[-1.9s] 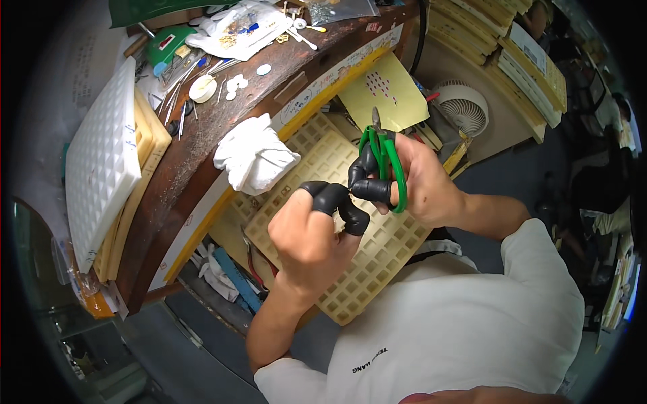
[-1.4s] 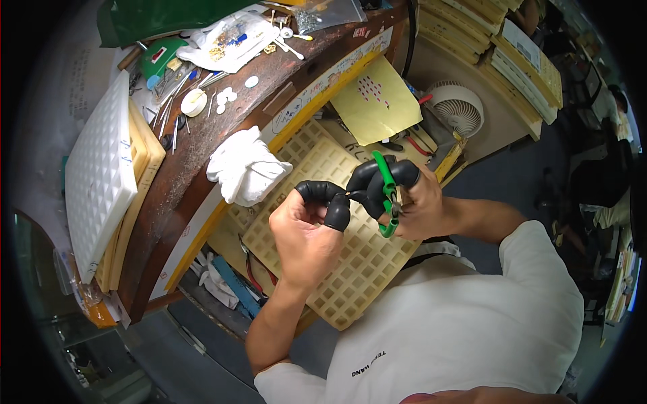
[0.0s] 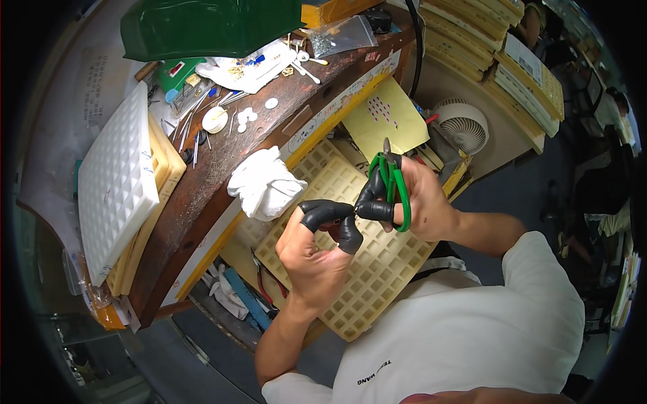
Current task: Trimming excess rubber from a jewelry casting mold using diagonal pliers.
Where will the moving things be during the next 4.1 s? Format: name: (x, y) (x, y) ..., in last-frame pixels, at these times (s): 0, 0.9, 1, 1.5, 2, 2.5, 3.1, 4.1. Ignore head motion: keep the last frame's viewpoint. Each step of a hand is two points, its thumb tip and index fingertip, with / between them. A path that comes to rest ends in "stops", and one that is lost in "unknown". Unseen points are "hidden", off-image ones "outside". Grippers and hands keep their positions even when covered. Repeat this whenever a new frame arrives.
green-handled diagonal pliers: (391, 180) (422, 159) (421, 160) (391, 163) (385, 166) (352, 163) (327, 164) (321, 174)
tiny gold jewelry piece: (355, 211) (387, 186) (388, 186) (359, 189) (351, 217) (310, 201) (290, 199) (293, 205)
left hand: (346, 224)/(345, 212) (380, 241)/(379, 234) (377, 245)/(377, 237) (351, 213)/(348, 194) (346, 232)/(321, 200) (299, 224)/(287, 197) (289, 216)/(274, 203) (290, 221)/(278, 209)
right hand: (369, 210)/(375, 187) (403, 187)/(406, 166) (408, 187)/(408, 164) (372, 196)/(379, 176) (365, 215)/(362, 189) (326, 204)/(319, 190) (301, 201)/(298, 188) (308, 194)/(301, 205)

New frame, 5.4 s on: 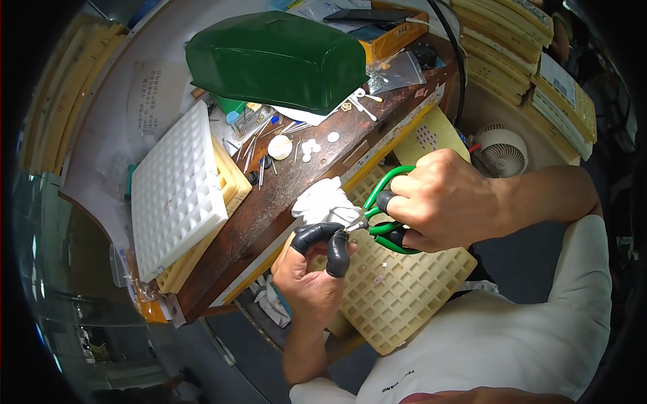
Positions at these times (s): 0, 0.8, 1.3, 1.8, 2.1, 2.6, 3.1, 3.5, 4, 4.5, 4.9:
green-handled diagonal pliers: (380, 217) (378, 219) (379, 219) (379, 217) (375, 226) (375, 206) (393, 252) (422, 234) (442, 216) (465, 208) (427, 251)
tiny gold jewelry piece: (347, 230) (347, 231) (347, 232) (346, 232) (345, 233) (347, 230) (367, 240) (386, 244) (403, 234) (438, 221) hidden
left hand: (342, 240)/(336, 233) (341, 239)/(337, 232) (343, 240)/(335, 233) (348, 241)/(330, 234) (348, 240)/(328, 231) (345, 241)/(332, 233) (361, 244)/(354, 241) (383, 254)/(375, 247) (396, 258)/(397, 252) (410, 269)/(413, 266) (372, 246)/(382, 221)
right hand: (407, 229)/(414, 211) (404, 223)/(410, 213) (410, 223)/(417, 218) (407, 223)/(411, 211) (382, 245)/(369, 220) (359, 232)/(362, 208) (390, 254)/(397, 248) (406, 248)/(401, 229) (419, 238)/(422, 215) (457, 225)/(455, 204) (436, 259)/(427, 248)

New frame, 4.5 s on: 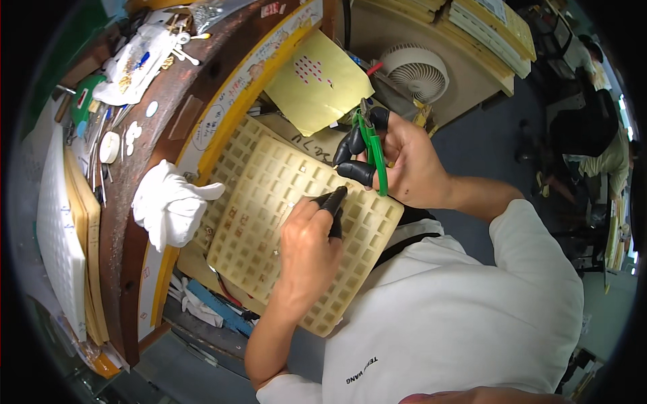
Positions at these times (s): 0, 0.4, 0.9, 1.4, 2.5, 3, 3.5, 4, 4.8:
green-handled diagonal pliers: (371, 143) (334, 208) (313, 233) (323, 222) (364, 166) (366, 154) (363, 153) (361, 157) (355, 182)
left hand: (321, 232)/(322, 230) (259, 221)/(259, 187) (233, 235)/(238, 195) (235, 235)/(241, 196) (324, 239)/(322, 231) (328, 239)/(325, 233) (336, 235)/(332, 225) (312, 213)/(311, 206) (325, 215)/(321, 203)
right hand: (364, 168)/(355, 142) (349, 215)/(332, 204) (333, 236)/(320, 229) (340, 226)/(319, 218) (362, 188)/(363, 176) (372, 177)/(358, 171) (370, 171)/(359, 171) (368, 174)/(356, 157) (359, 202)/(346, 176)

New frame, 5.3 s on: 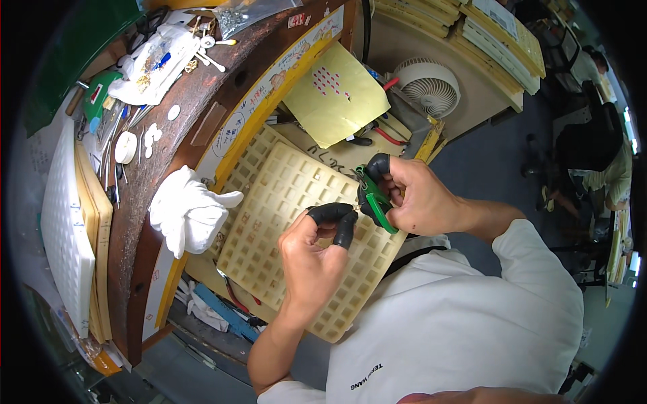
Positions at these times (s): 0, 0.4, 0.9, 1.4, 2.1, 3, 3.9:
green-handled diagonal pliers: (373, 198) (377, 190) (375, 181) (362, 167) (362, 167) (365, 193) (359, 176)
tiny gold jewelry piece: (356, 207) (350, 216) (359, 206) (350, 208) (345, 211) (338, 209) (335, 208)
left hand: (348, 224)/(346, 213) (339, 227)/(339, 215) (351, 224)/(348, 202) (336, 223)/(333, 211) (330, 226)/(327, 216) (330, 225)/(325, 216) (325, 225)/(319, 213)
right hand: (378, 214)/(368, 193) (378, 208)/(365, 183) (370, 209)/(360, 181) (362, 196)/(358, 187) (354, 203)/(352, 186) (364, 216)/(348, 185) (349, 207)/(344, 177)

